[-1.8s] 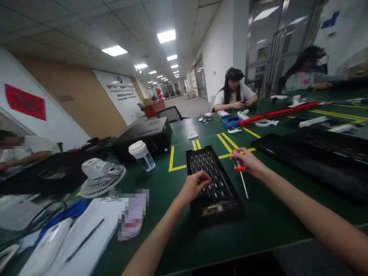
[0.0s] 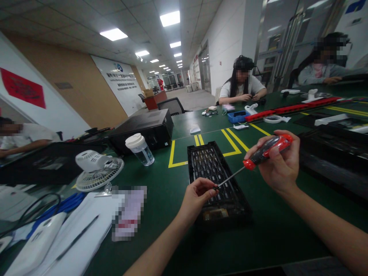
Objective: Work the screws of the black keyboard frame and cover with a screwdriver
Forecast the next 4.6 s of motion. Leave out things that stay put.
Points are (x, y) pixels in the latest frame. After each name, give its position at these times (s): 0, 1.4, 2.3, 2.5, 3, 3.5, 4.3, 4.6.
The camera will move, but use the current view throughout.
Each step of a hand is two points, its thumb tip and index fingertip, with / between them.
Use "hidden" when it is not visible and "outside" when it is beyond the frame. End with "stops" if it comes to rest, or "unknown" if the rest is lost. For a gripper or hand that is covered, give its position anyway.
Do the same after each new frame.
red and black screwdriver: (254, 160) (249, 160) (243, 161) (235, 163) (229, 170) (227, 170) (224, 174) (226, 171)
left hand: (217, 192)/(214, 187) (217, 193)/(215, 186) (198, 183)/(202, 177) (199, 183)/(202, 178) (193, 181)/(191, 172) (191, 184)/(191, 173) stops
right hand: (272, 148)/(280, 136) (267, 157)/(269, 131) (243, 154)/(251, 132) (227, 164)/(233, 139) (220, 173)/(222, 149) (219, 175)/(220, 151) (215, 178)/(216, 156) (214, 172)/(220, 157)

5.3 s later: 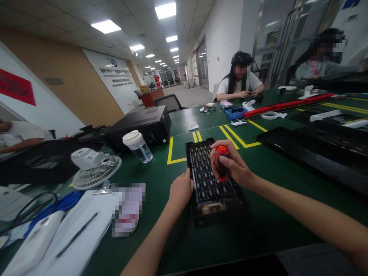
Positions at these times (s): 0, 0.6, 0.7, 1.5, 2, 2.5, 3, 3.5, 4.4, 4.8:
right hand: (220, 160)/(215, 149) (225, 159)/(216, 151) (224, 160)/(216, 152) (215, 170)/(218, 157) (212, 167)/(223, 154) (222, 157)/(214, 152) (225, 153)/(217, 151) (225, 156)/(218, 152) (219, 163)/(221, 154) (213, 168)/(223, 155)

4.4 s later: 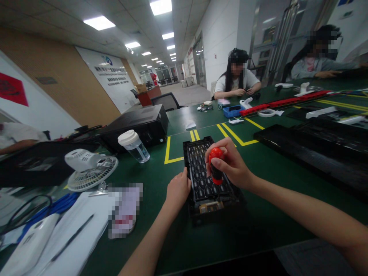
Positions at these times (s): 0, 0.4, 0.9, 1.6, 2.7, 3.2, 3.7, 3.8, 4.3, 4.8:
right hand: (213, 162)/(215, 153) (208, 168)/(217, 154) (205, 171)/(218, 153) (202, 178)/(211, 148) (220, 154)/(208, 151) (219, 155)/(208, 151) (218, 157)/(207, 152) (218, 157)/(207, 152) (218, 160)/(207, 154) (217, 163)/(209, 156)

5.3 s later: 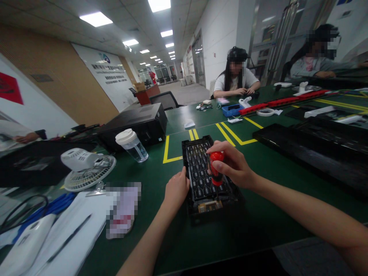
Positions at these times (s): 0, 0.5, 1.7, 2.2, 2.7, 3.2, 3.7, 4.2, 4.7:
right hand: (214, 165)/(209, 155) (210, 165)/(212, 157) (206, 165)/(217, 154) (207, 165)/(208, 153) (223, 153)/(213, 154) (217, 156)/(207, 155) (214, 164)/(206, 159) (210, 167)/(209, 160) (208, 168)/(213, 160)

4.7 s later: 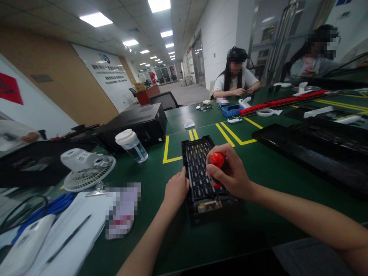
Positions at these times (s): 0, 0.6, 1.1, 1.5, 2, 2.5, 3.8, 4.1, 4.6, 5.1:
right hand: (207, 168)/(212, 160) (208, 161)/(222, 155) (204, 165)/(218, 152) (221, 145)/(208, 144) (221, 149)/(209, 150) (222, 155)/(210, 152) (219, 161)/(217, 153) (217, 161)/(217, 153) (209, 163)/(217, 153) (206, 166)/(219, 155)

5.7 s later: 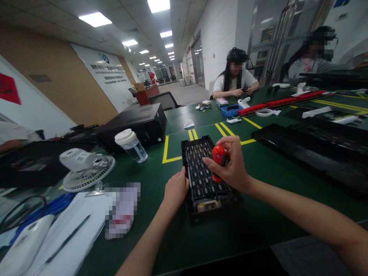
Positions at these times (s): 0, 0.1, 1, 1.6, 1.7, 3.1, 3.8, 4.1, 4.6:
right hand: (205, 160)/(217, 146) (205, 161)/(210, 143) (214, 153)/(212, 153) (214, 152)/(207, 153) (214, 152)/(208, 153) (206, 153)/(210, 156) (208, 148)/(210, 154) (208, 148)/(210, 153) (215, 152)/(206, 158)

